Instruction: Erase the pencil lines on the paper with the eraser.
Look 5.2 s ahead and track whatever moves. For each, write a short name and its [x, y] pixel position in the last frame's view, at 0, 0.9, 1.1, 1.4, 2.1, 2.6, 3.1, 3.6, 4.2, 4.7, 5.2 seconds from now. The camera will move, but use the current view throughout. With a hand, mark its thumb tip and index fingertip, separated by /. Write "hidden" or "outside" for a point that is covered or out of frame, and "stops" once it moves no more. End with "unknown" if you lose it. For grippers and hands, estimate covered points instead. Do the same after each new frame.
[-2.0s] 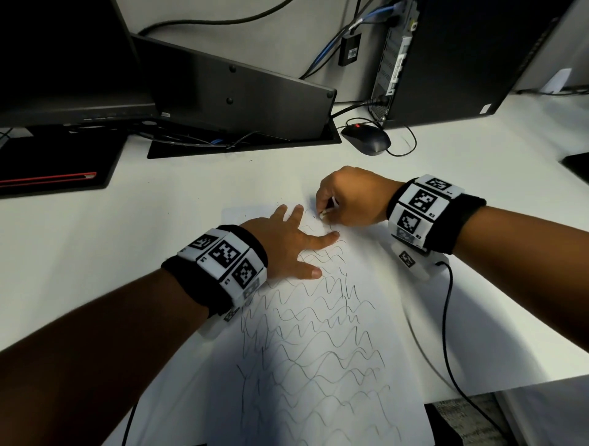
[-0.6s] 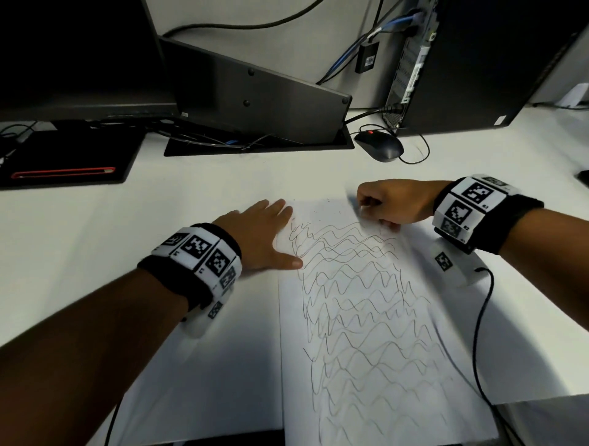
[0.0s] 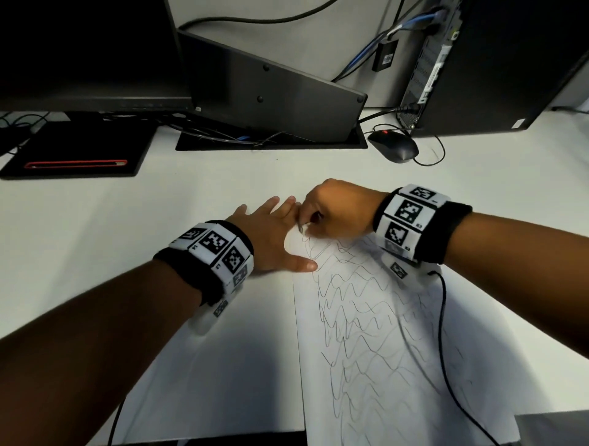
small white eraser: [305, 227] [304, 220] [305, 231] [309, 227] [313, 226] [315, 218] [322, 212] [318, 229] [305, 218] [304, 237] [314, 217]
right hand: [310, 227]/[305, 229] [309, 220]/[309, 226] [308, 229]/[304, 234] [313, 225]/[311, 229] [319, 226]/[313, 225] [320, 220]/[315, 222] [327, 217]/[320, 221] [322, 230]/[318, 232] [310, 218]/[309, 220] [304, 239]/[300, 240] [314, 229]/[310, 226]

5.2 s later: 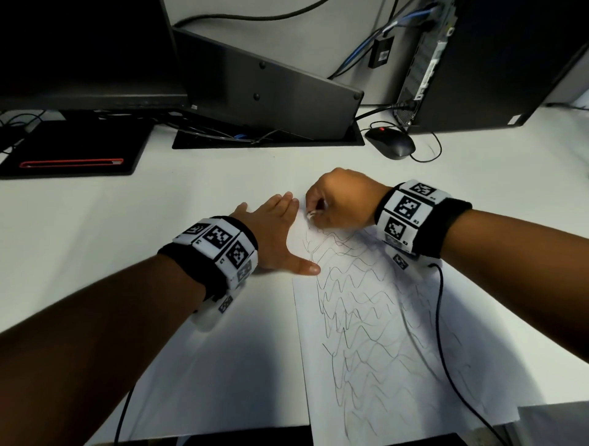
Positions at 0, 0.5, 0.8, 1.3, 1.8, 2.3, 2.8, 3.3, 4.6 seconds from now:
small white eraser: [311, 214] [313, 221] [314, 227] [302, 231] [318, 215] [319, 217] [319, 223] [322, 217] [320, 216]
left hand: [318, 270]/[296, 200] [319, 270]/[295, 199] [318, 270]/[295, 200] [318, 271]/[302, 203] [318, 270]/[295, 200] [317, 271]/[296, 200] [331, 266]/[317, 201] stops
right hand: [312, 226]/[308, 223] [315, 226]/[313, 226] [315, 229]/[315, 229] [301, 233]/[301, 233] [318, 219]/[317, 220] [321, 220]/[319, 223] [322, 225]/[317, 225] [326, 220]/[319, 221] [323, 220]/[316, 221]

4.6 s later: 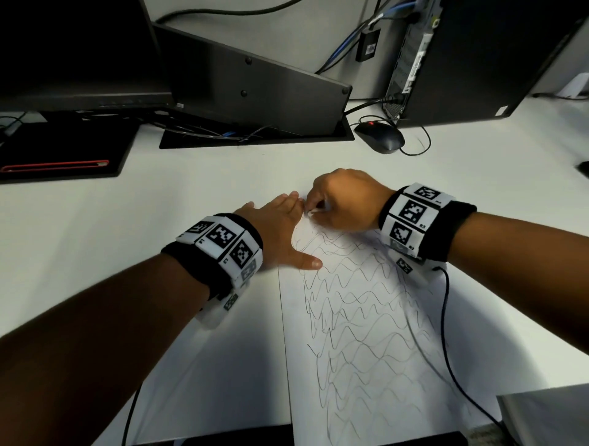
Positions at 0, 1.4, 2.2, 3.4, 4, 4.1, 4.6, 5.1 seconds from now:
small white eraser: [311, 212] [327, 206] [320, 224] [328, 228] [330, 228] [336, 212] [333, 209] [330, 209]
sheet of paper with wavy pencil lines: [367, 312] [360, 316] [358, 315] [356, 316] [356, 315] [356, 316] [347, 319] [347, 319]
left hand: [320, 262]/[304, 198] [313, 269]/[297, 200] [325, 262]/[312, 195] [324, 263]/[308, 195] [323, 263]/[307, 195] [323, 263]/[307, 195] [326, 261]/[314, 195] [329, 261]/[321, 200]
right hand: [314, 217]/[307, 218] [328, 208]/[328, 209] [323, 227]/[314, 225] [332, 226]/[322, 226] [336, 228]/[327, 227] [338, 216]/[333, 216] [338, 213]/[327, 212] [332, 215]/[323, 215]

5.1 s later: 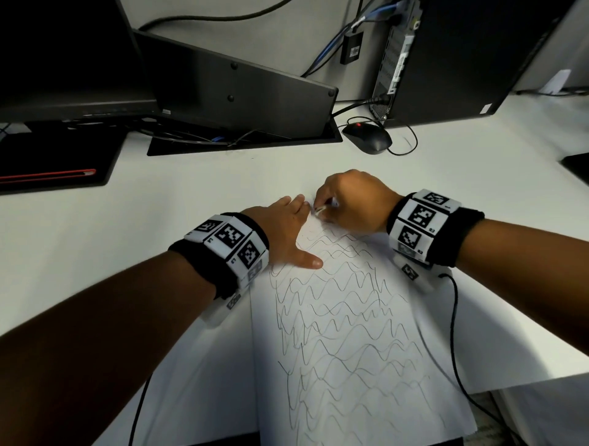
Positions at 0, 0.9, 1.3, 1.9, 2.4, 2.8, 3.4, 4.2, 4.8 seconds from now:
small white eraser: [318, 211] [326, 209] [322, 223] [329, 204] [326, 216] [323, 226] [327, 227] [332, 227] [333, 231]
sheet of paper with wavy pencil lines: [339, 320] [337, 319] [335, 319] [333, 319] [326, 322] [324, 322] [321, 322] stops
left hand: [319, 263]/[310, 202] [319, 262]/[308, 200] [319, 263]/[307, 200] [317, 263]/[304, 201] [332, 262]/[318, 204] [329, 263]/[316, 205] stops
right hand: [321, 217]/[312, 217] [327, 217]/[320, 217] [327, 224]/[322, 224] [332, 210]/[330, 212] [332, 221]/[323, 220] [329, 227]/[321, 226] [329, 228]/[322, 227] [334, 230]/[330, 229] [337, 232]/[333, 233]

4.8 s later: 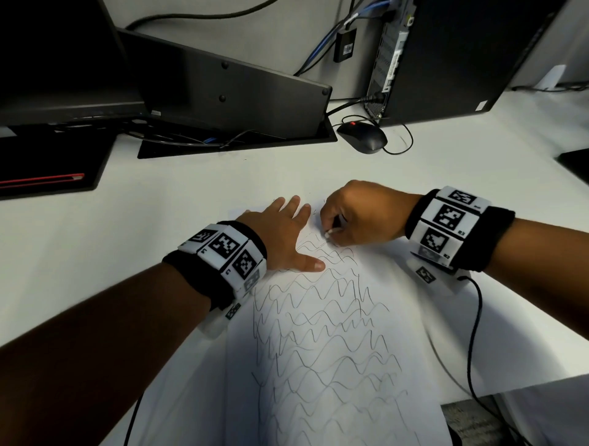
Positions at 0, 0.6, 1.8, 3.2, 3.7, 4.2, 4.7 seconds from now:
small white eraser: [329, 234] [329, 215] [333, 232] [335, 226] [336, 237] hidden hidden
sheet of paper with wavy pencil lines: [315, 326] [304, 332] [300, 333] [297, 333] [295, 333] [297, 332] [282, 335]
left hand: [321, 265]/[306, 205] [313, 271]/[298, 208] [333, 265]/[319, 207] [330, 264]/[316, 207] [331, 266]/[318, 208] [342, 262]/[333, 211] [336, 276]/[289, 245]
right hand: [332, 235]/[329, 235] [336, 216]/[330, 219] [335, 232]/[329, 234] [337, 228]/[333, 230] [337, 241]/[336, 242] [340, 205]/[340, 211] [344, 206]/[339, 209]

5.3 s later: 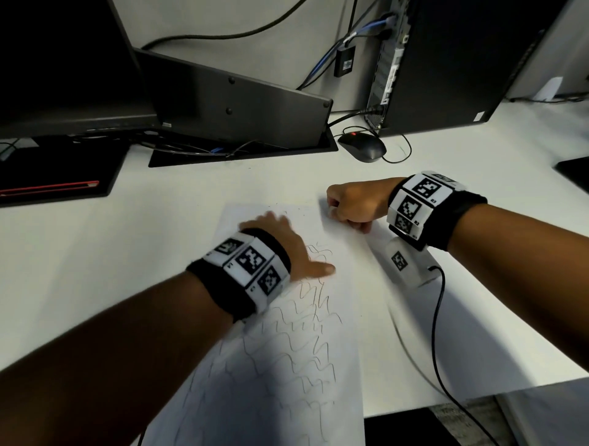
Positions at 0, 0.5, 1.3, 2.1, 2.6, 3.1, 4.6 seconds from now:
sheet of paper with wavy pencil lines: [267, 328] [288, 332] [308, 327] [308, 327] [306, 323] [313, 324] [361, 329]
left hand: [337, 270]/[297, 218] [308, 301]/[289, 222] [352, 270]/[320, 209] [340, 259]/[307, 204] [307, 266]/[269, 212] [299, 288]/[271, 230] [296, 292]/[283, 223]
right hand: [339, 213]/[336, 215] [342, 206]/[339, 212] [325, 209]/[327, 213] [325, 206]/[330, 213] [331, 203]/[327, 208] [331, 207]/[329, 211] [368, 215]/[368, 215]

